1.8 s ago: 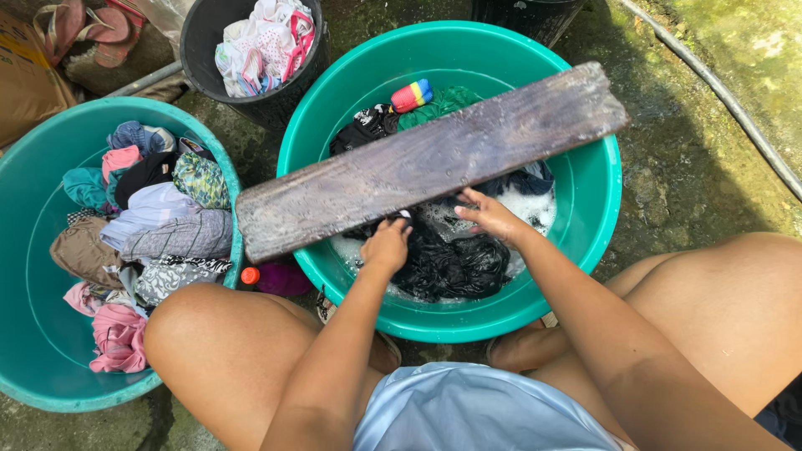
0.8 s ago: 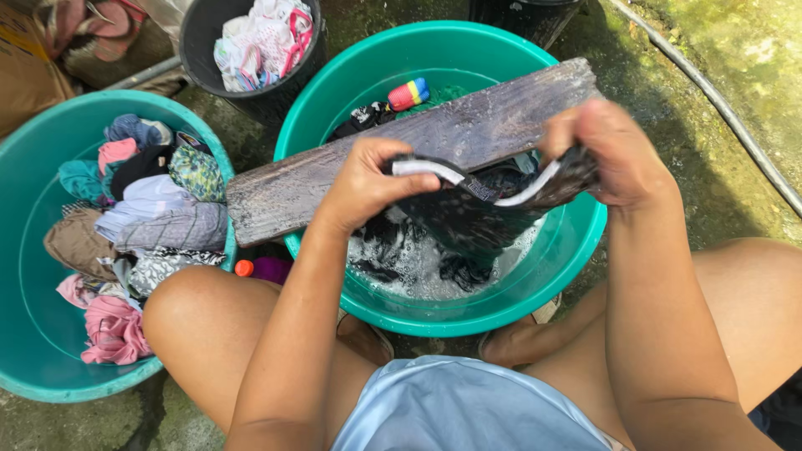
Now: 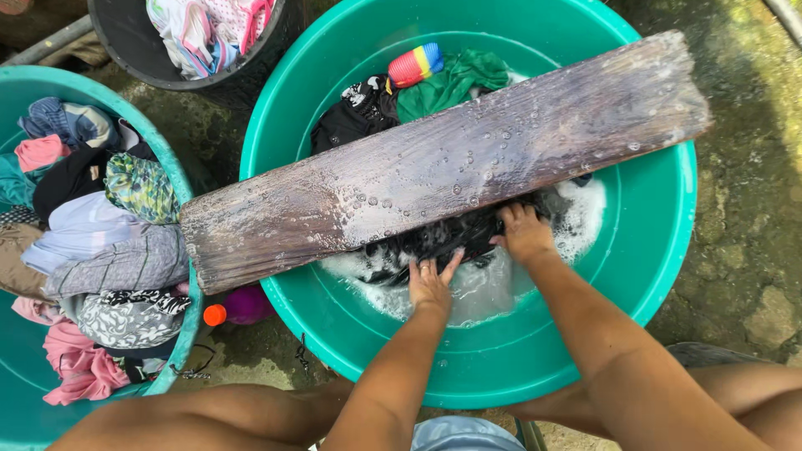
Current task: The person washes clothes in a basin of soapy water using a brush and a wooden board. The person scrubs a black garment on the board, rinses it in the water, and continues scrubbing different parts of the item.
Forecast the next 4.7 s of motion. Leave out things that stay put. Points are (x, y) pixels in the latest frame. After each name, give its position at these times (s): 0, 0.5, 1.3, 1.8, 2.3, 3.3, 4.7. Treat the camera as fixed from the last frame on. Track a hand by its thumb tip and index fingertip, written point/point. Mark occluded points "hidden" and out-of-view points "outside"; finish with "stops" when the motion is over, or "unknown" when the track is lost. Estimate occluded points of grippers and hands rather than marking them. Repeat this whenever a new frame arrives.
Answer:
black garment with white waistband: (457, 238) (458, 248) (542, 226) (459, 265) (517, 126) (459, 247) (467, 238)
left hand: (445, 294)/(457, 249) (442, 317)/(441, 297) (525, 43)/(517, 105) (442, 305)/(419, 252) (464, 250)/(457, 242) (416, 225)/(449, 223) (424, 227)/(457, 222)
right hand: (493, 242)/(504, 211) (518, 286)/(522, 284) outside (476, 265)/(483, 265) unknown

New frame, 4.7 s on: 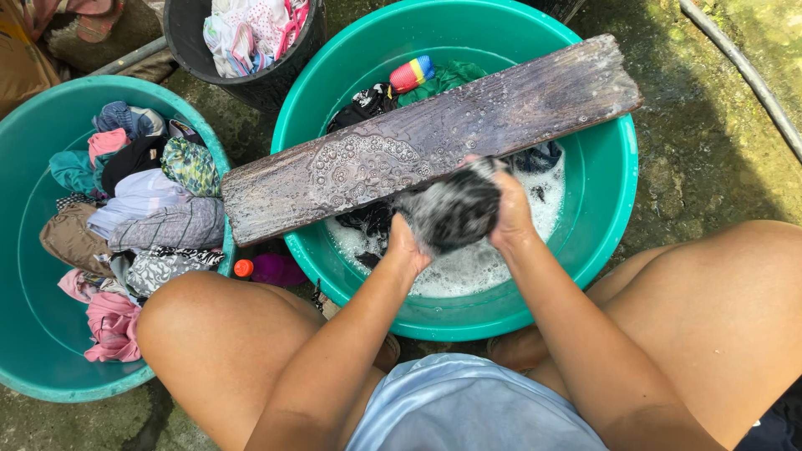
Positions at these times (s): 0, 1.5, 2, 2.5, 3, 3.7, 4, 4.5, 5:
black garment with white waistband: (454, 210) hidden (54, 197) stops
long black garment: (366, 222) hidden (374, 246) (370, 232) (389, 223) (461, 218) (472, 203) (428, 233) (409, 223)
left hand: (415, 195)/(443, 191) (222, 170)/(231, 155) (370, 231)/(361, 229) (358, 223)/(351, 226) (361, 253)/(355, 248) (444, 184)/(447, 192) (423, 183)/(423, 187) (444, 170)/(454, 168) (407, 170)/(429, 182)
right hand: (484, 165)/(473, 158) (178, 182)/(185, 210) (505, 207)/(502, 213) (387, 251)/(389, 234) (448, 292)/(462, 286) (486, 218)/(498, 193) (554, 142)/(561, 158) (438, 171)/(442, 160) (374, 151)/(385, 146)

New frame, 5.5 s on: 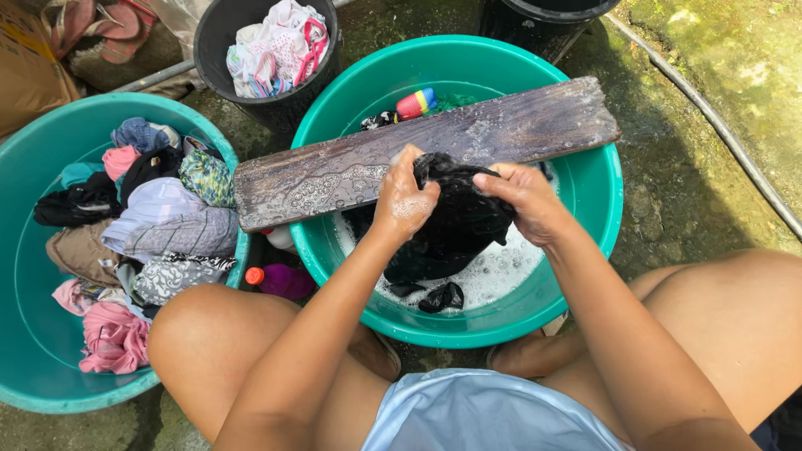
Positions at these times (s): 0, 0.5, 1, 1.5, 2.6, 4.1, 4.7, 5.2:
long black garment: (451, 219) (486, 210) (422, 280) (444, 278) (431, 184) (461, 181) (449, 194) (464, 183)
red, yellow and blue scrub brush: (416, 103) (416, 103) (416, 103) (416, 103) (416, 103) (418, 175) (442, 125) (371, 219)
left hand: (432, 184)/(423, 169) (403, 231)/(418, 206) (388, 267)/(382, 264) (433, 322)/(430, 299) (359, 172)/(348, 158) (345, 222)/(354, 208) (349, 230)/(353, 224) (347, 226)/(351, 217)
right hand: (486, 175)/(477, 178) (562, 161)/(562, 155) (451, 289)/(448, 289) (454, 289)/(454, 290) (437, 124)/(453, 131) (416, 191)/(413, 183) (433, 129)/(437, 121) (397, 206)/(395, 191)

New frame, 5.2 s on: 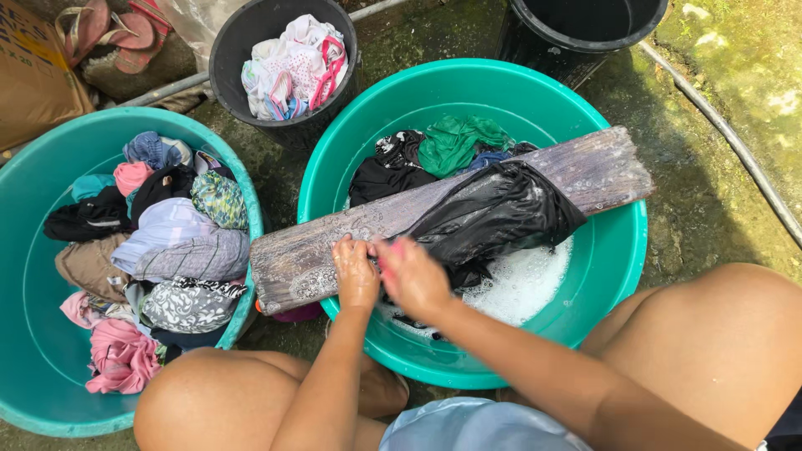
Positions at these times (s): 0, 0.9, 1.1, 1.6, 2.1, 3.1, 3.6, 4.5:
long black garment: (489, 219) (467, 241) (485, 229) (435, 267) (494, 250) (455, 277) (462, 269) (540, 261)
red, yellow and blue scrub brush: (392, 261) (628, 178) stops
left hand: (365, 258)/(369, 250) (540, 238)/(517, 210) (548, 224)/(538, 199) (472, 233)/(490, 243) (525, 212)/(524, 211) (530, 271)/(524, 250) (440, 224)/(461, 227) (630, 257)/(621, 263)
right hand: (418, 243)/(417, 227) (517, 208)/(528, 203) (534, 219)/(520, 205) (486, 207)/(493, 227) (546, 213)/(512, 218) (460, 221)/(489, 243) (451, 289)/(451, 291) (503, 243)/(493, 264)

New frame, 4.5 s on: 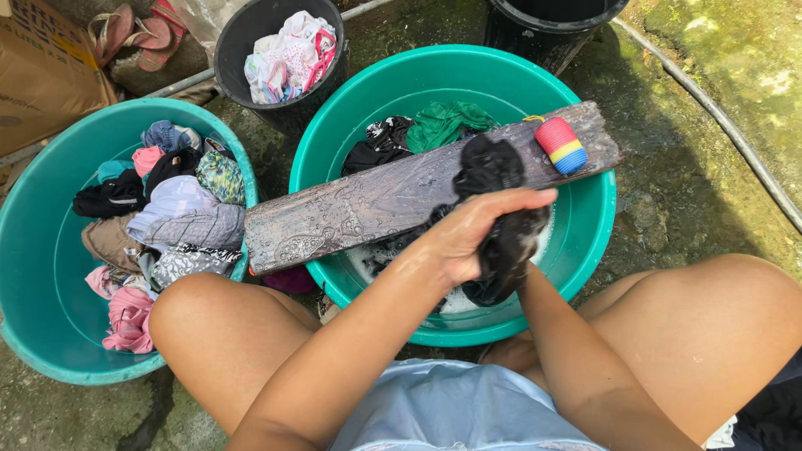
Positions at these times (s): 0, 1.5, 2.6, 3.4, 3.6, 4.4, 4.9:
long black garment: (495, 225) (444, 195) (447, 190) (431, 195) (429, 183) (443, 179) (435, 184)
red, yellow and blue scrub brush: (560, 145) (382, 169) (348, 191) (538, 139) (545, 160) (541, 250) (402, 286)
left hand: (540, 195)/(535, 203) (339, 216)/(326, 229) (319, 209)/(327, 212) (318, 204)/(329, 225) (337, 195)/(346, 220) (353, 213)/(342, 211) (348, 210)/(340, 213)
right hand: (475, 220)/(467, 241) (383, 183)/(383, 166) (357, 221)/(347, 179) (532, 134)/(561, 109) (533, 166)/(545, 153) (524, 248)/(536, 250) (382, 277)/(386, 291)

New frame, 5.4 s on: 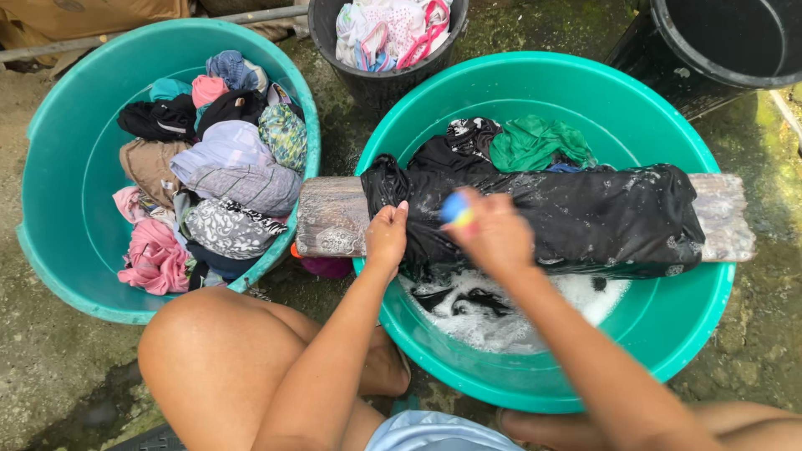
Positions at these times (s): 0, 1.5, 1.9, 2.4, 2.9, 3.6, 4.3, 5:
long black garment: (539, 219) (516, 226) (529, 223) (517, 215) (517, 221) (510, 224) (511, 219) (519, 207)
red, yellow and blue scrub brush: (459, 213) (640, 201) (672, 248) (646, 283) (496, 360) (436, 209) (482, 208) (679, 137)
left hand: (404, 209)/(400, 234) (410, 216)/(405, 221) (449, 224)/(450, 225) (419, 214)/(394, 206) (396, 206)/(391, 221) (404, 216)/(433, 230) (408, 229)/(440, 242) (432, 143)/(449, 152)
right hand: (451, 233)/(468, 197) (627, 215)/(650, 184) (650, 250)/(659, 250) (631, 289)/(621, 271) (469, 354)/(482, 356) (426, 228)/(428, 205) (473, 223)/(469, 194) (677, 129)/(672, 130)

